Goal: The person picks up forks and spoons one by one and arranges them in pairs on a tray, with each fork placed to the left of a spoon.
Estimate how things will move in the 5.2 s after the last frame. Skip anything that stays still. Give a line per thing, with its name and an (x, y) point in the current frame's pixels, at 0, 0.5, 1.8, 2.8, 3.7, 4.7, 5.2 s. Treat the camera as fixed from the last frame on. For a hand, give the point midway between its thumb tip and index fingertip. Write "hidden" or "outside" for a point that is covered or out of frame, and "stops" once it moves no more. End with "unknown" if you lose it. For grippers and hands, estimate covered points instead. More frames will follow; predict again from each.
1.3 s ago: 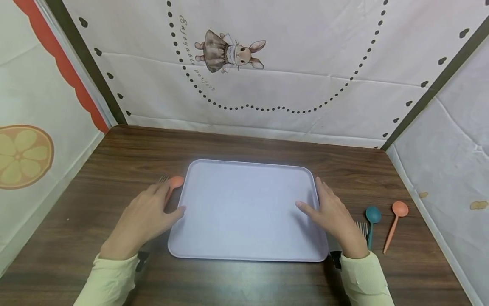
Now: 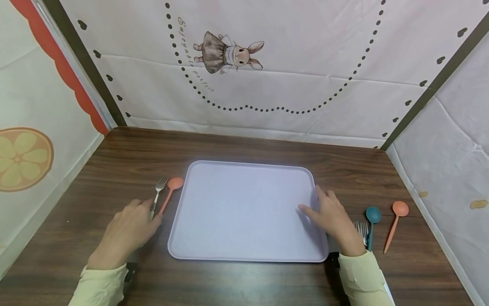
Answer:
green-handled fork: (154, 204) (154, 204) (166, 202) (183, 202) (190, 199) (188, 204) (189, 205)
left hand: (149, 211) (142, 219) (156, 209) (173, 211) (179, 215) (176, 226) (174, 222)
right hand: (299, 195) (301, 199) (308, 202) stops

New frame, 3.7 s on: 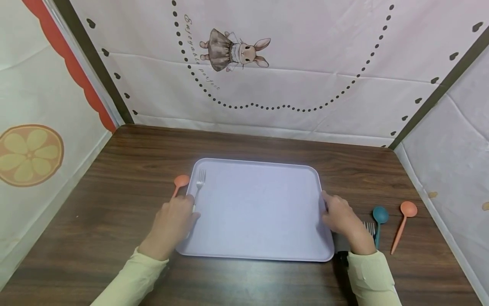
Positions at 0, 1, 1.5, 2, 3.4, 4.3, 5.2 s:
left hand: (185, 212) (182, 222) (179, 219) (173, 209) (161, 213) (153, 213) (157, 210)

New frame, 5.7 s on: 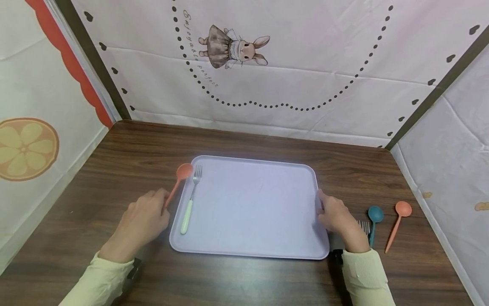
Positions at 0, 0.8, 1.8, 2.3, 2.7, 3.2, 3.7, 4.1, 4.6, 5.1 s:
orange plastic spoon: (173, 191) (183, 197) (193, 202) (202, 200) (205, 201) stops
left hand: (157, 203) (169, 206) (179, 209) (191, 209) (194, 213) (196, 219) (197, 212) (200, 204) (192, 197) (186, 194)

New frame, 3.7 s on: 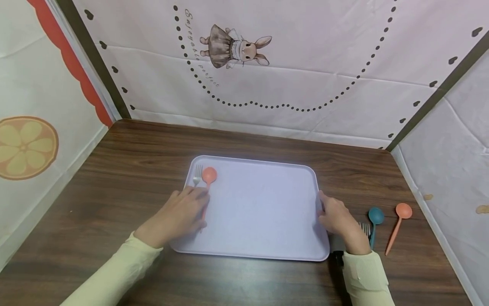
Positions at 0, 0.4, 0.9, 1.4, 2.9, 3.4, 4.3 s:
left hand: (197, 213) (200, 205) (192, 197) (186, 195) (176, 190) stops

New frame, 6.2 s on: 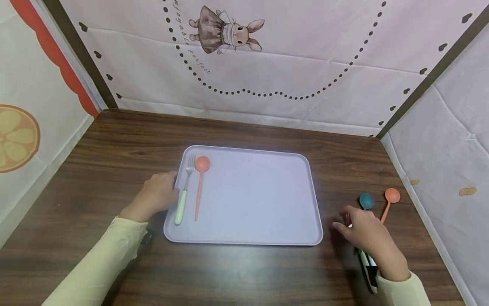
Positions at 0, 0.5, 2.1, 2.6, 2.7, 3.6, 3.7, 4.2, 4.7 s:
green-handled fork: (361, 252) (361, 252) (362, 251) (360, 250) (359, 249) (347, 239) (344, 237) (335, 232) (324, 227)
right hand: (325, 220) (331, 230) (349, 257) (350, 257) (349, 257) (338, 249) (336, 247) (327, 241) (316, 236)

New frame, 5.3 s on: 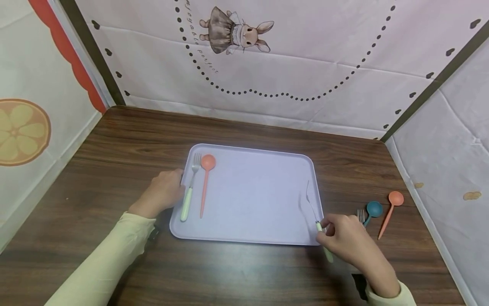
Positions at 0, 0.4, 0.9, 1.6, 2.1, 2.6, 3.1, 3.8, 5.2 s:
green-handled fork: (318, 222) (313, 219) (306, 217) (295, 213) (286, 212) (280, 210) (274, 208) (261, 211) (248, 208)
right hand: (310, 230) (305, 228) (299, 225) (287, 221) (277, 222) (273, 219) (267, 217) (254, 220) (244, 216)

